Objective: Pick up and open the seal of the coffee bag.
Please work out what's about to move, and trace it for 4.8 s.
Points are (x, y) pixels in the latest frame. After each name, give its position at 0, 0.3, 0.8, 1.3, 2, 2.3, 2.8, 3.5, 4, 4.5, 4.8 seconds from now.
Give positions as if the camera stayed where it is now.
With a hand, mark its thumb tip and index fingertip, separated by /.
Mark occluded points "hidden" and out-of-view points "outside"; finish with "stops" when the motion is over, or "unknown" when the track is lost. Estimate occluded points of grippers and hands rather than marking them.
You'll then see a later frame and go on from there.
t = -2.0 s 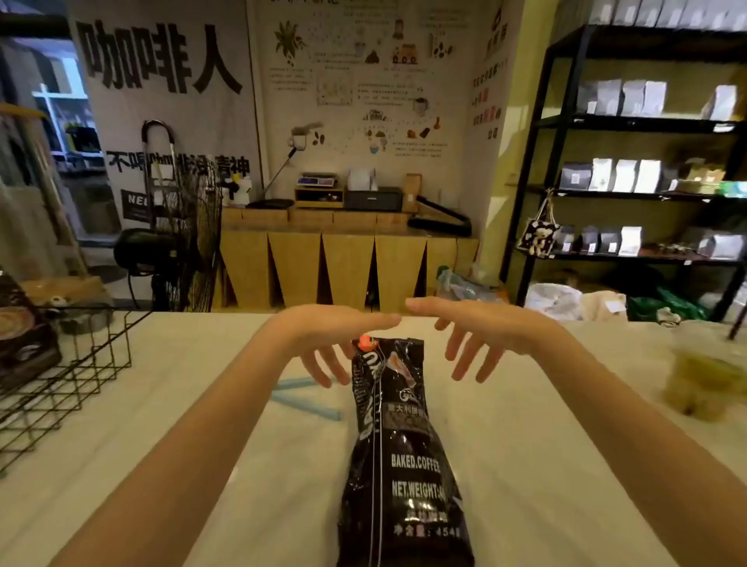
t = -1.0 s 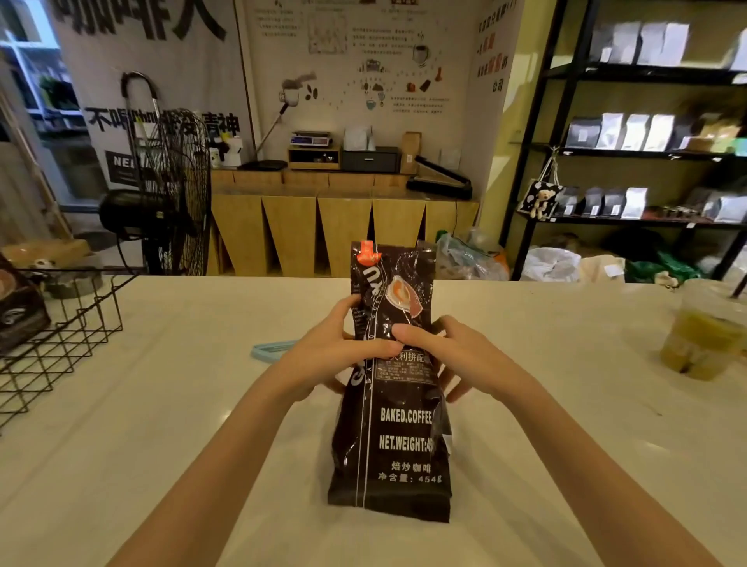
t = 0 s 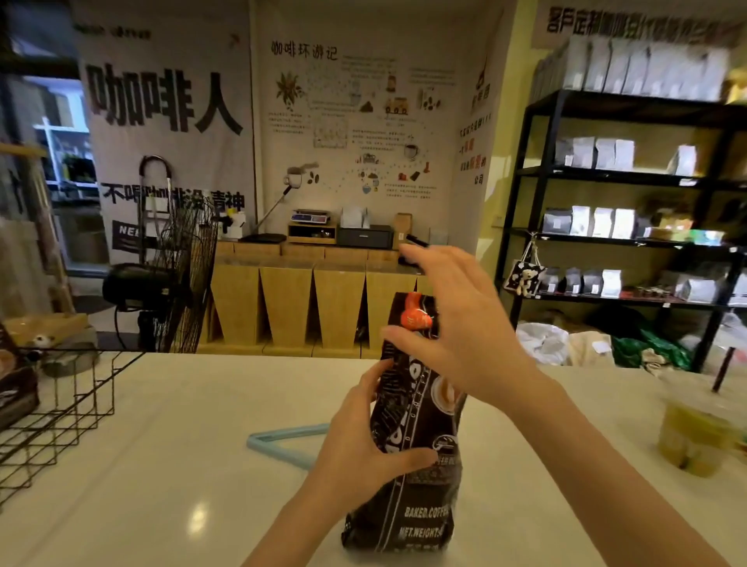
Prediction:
dark brown coffee bag: (411, 427) (422, 435) (452, 442) (464, 449) (464, 432) (466, 437) (478, 448) (464, 451) (469, 460) (442, 444) (406, 431)
left hand: (444, 450)/(399, 355) (401, 389)/(387, 367) (428, 403)/(440, 388) (429, 409)/(435, 429) (479, 473)/(434, 413) (468, 463)/(438, 413) (461, 448)/(454, 416) (469, 419)/(441, 409) (460, 407)/(443, 410) (417, 399)/(403, 405) (374, 391)/(358, 405)
right hand: (380, 322)/(400, 239) (397, 329)/(394, 321) (431, 320)/(439, 319) (446, 315)/(463, 322) (455, 334)/(443, 321) (464, 329)/(460, 324) (496, 330)/(499, 333) (447, 318)/(474, 328) (425, 301)/(450, 309) (466, 270)/(467, 252) (442, 394)/(442, 385)

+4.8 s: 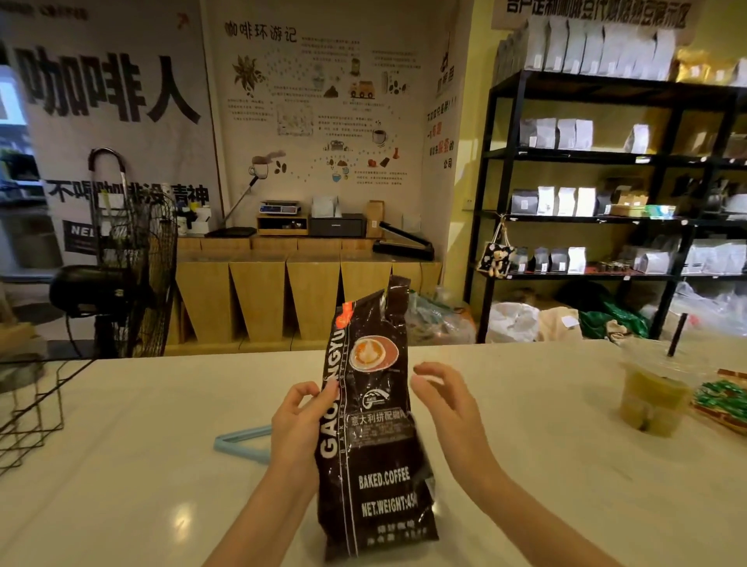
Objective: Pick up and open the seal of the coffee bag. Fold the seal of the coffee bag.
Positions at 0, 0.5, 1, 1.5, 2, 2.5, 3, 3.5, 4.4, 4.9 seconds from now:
dark brown coffee bag: (373, 421) (363, 422) (334, 416) (336, 419) (299, 420) (289, 425) (294, 427) (291, 428) (310, 431) (320, 421)
left hand: (341, 382)/(324, 398) (361, 339)/(356, 329) (394, 306)/(360, 329) (401, 290)/(358, 327) (308, 275)/(286, 324) (297, 279)/(282, 330) (295, 277)/(279, 326) (319, 272)/(296, 321) (367, 337)/(344, 336) (383, 337)/(359, 328)
right hand: (410, 379)/(411, 370) (375, 414)/(380, 394) (354, 435)/(369, 399) (375, 436)/(371, 413) (387, 487)/(393, 460) (386, 485)/(382, 491) (396, 477)/(389, 477) (376, 499)/(383, 500) (359, 417)/(334, 430) (374, 413)/(352, 439)

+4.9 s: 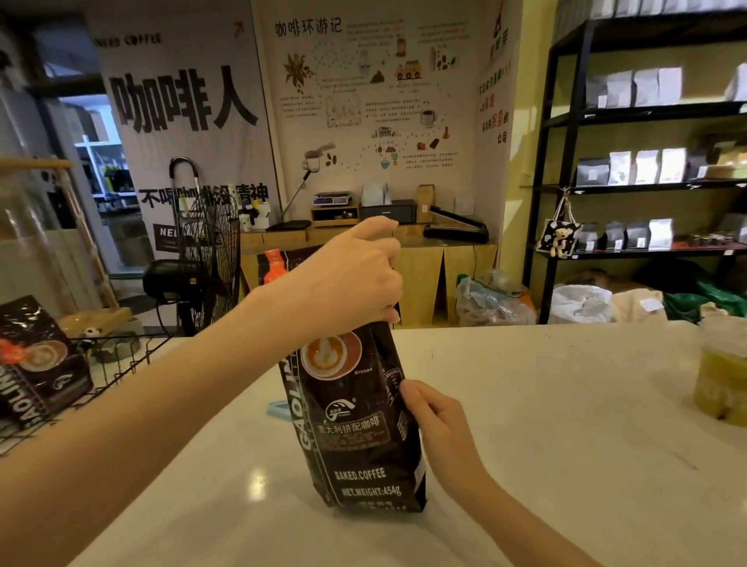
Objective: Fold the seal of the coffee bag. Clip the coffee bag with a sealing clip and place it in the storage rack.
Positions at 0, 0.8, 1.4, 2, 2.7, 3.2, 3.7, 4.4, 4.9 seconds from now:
dark brown coffee bag: (348, 386) (380, 383) (379, 384) (389, 392) (388, 400) (388, 422) (386, 426) (389, 431) (390, 430)
light blue sealing clip: (280, 410) (280, 410) (280, 410) (280, 410) (280, 410) (280, 410) (280, 410) (280, 410) (310, 411)
left hand: (405, 308)/(384, 301) (378, 360)/(369, 333) (377, 347)/(363, 315) (362, 317)/(373, 325) (352, 308)/(359, 278) (363, 315)/(374, 319) (355, 325)/(370, 328) (354, 312)/(374, 336) (293, 406)/(298, 401)
right hand: (398, 381)/(380, 405) (392, 355)/(387, 333) (401, 346)/(392, 320) (396, 335)/(396, 331) (409, 317)/(439, 271) (412, 328)/(408, 307) (413, 325)/(402, 323) (412, 320)/(405, 327) (410, 321)/(401, 331)

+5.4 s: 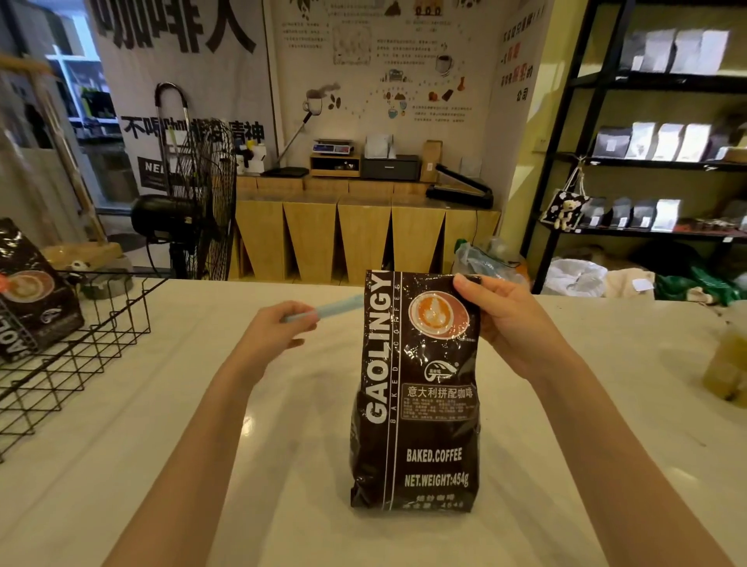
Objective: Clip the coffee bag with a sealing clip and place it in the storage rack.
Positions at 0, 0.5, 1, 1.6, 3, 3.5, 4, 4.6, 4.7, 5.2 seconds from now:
dark brown coffee bag: (418, 392) (419, 393) (419, 396) (426, 406) (430, 421) (429, 417) (425, 416) (298, 313) (242, 296) outside
light blue sealing clip: (324, 310) (415, 298) (437, 286) (441, 291) (472, 303) (473, 303) (456, 304) (271, 193) (190, 169) outside
left hand: (317, 311)/(319, 312) (375, 289)/(371, 282) (398, 288)/(404, 266) (398, 293)/(406, 273) (490, 298)/(484, 274) (451, 308)/(399, 231) (414, 359)/(395, 313) (271, 258)/(262, 234) (208, 238)/(206, 218) outside
right hand: (450, 280)/(435, 287) (452, 281)/(441, 285) (471, 257)/(440, 254) (480, 297)/(467, 293) (505, 308)/(503, 272) (502, 304)/(492, 295) (459, 365)/(448, 340) (317, 289)/(318, 268) (255, 270)/(265, 248) outside

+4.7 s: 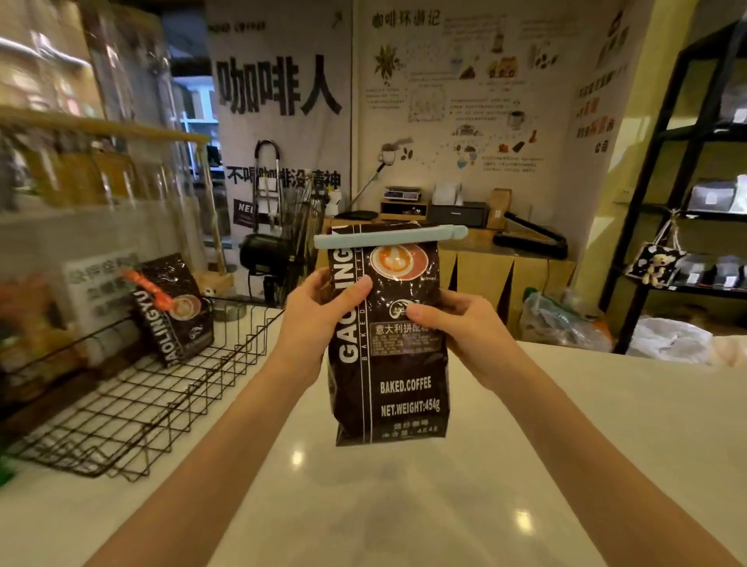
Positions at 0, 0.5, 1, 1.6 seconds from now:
dark brown coffee bag: (388, 334) (135, 298) (34, 339) (31, 354)
light blue sealing clip: (390, 237) (126, 211) (25, 267) (14, 283)
left hand: (373, 286)/(357, 266) (105, 256)/(95, 241) (27, 304)/outside (26, 319)/outside
right hand: (407, 314)/(406, 295) (157, 283)/(160, 264) (55, 316)/(60, 304) (39, 332)/(58, 315)

